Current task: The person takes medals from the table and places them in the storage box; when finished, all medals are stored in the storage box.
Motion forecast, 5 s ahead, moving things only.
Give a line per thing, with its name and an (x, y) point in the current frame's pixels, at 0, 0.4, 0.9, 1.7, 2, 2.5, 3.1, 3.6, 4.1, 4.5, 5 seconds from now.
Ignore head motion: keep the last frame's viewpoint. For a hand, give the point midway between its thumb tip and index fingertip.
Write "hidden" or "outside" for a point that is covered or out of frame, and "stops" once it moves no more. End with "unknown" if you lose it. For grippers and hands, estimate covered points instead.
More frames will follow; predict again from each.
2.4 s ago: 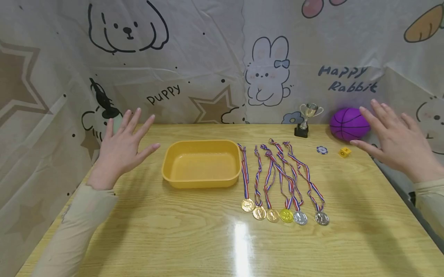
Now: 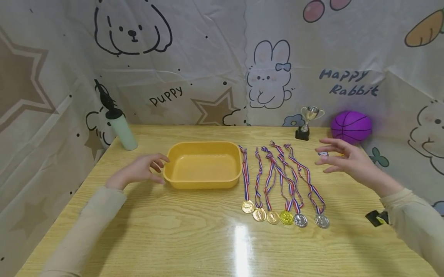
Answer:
right hand: (317, 148) (295, 159) (266, 185) (252, 197) (248, 199) (245, 202) (245, 200) (244, 201) (242, 202) stops

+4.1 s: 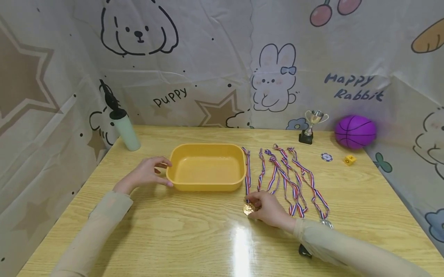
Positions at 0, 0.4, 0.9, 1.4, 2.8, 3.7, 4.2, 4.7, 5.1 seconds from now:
gold medal with striped ribbon: (249, 209) (248, 209) (247, 210) (247, 211) (245, 212) (245, 211) (247, 206) (252, 189) (254, 171)
right hand: (246, 205) (246, 207) (245, 208) (246, 209) (245, 211) (245, 210) (247, 206) (251, 188) (254, 170)

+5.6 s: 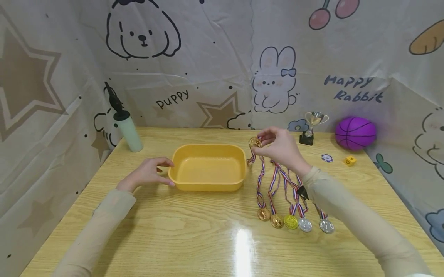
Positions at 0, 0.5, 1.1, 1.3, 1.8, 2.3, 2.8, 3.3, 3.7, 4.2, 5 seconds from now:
gold medal with striped ribbon: (255, 142) (251, 126) (227, 121) (215, 132) (189, 156) (189, 170) (189, 174) (190, 178) stops
right hand: (254, 143) (250, 128) (227, 123) (216, 133) (191, 156) (190, 170) (189, 173) (192, 176) (192, 177) (192, 174) (217, 159)

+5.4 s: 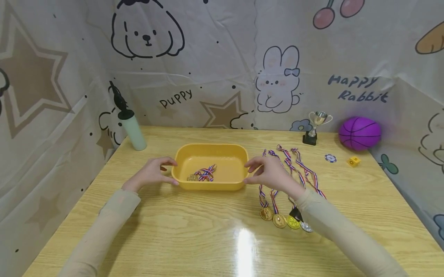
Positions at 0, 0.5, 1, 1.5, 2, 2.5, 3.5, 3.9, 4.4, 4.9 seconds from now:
gold medal with striped ribbon: (267, 214) (267, 214) (267, 214) (265, 213) (264, 213) (263, 212) (262, 212) (261, 212) (263, 203) (266, 185)
right hand: (244, 173) (260, 193) (261, 206) (261, 209) (261, 211) (260, 212) (262, 211) (261, 210) (260, 202) (264, 184)

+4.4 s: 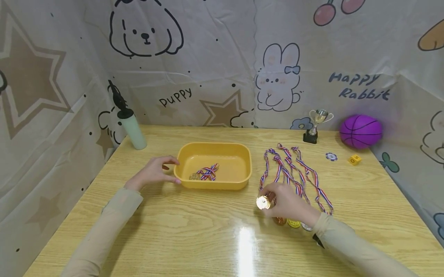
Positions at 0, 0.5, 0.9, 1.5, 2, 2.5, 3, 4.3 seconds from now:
gold medal with striped ribbon: (263, 202) (266, 184) (266, 170) (257, 141) (244, 122) (227, 122) (215, 144) (222, 168)
right hand: (260, 201) (264, 183) (263, 169) (256, 141) (244, 123) (225, 124) (214, 144) (222, 167)

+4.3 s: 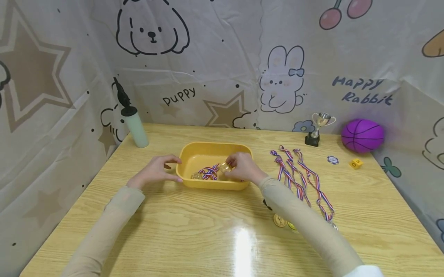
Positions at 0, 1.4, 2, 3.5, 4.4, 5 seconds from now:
gold medal with striped ribbon: (225, 168) (226, 177) stops
right hand: (225, 167) (226, 176) (225, 175) (249, 169) (277, 203) (278, 213)

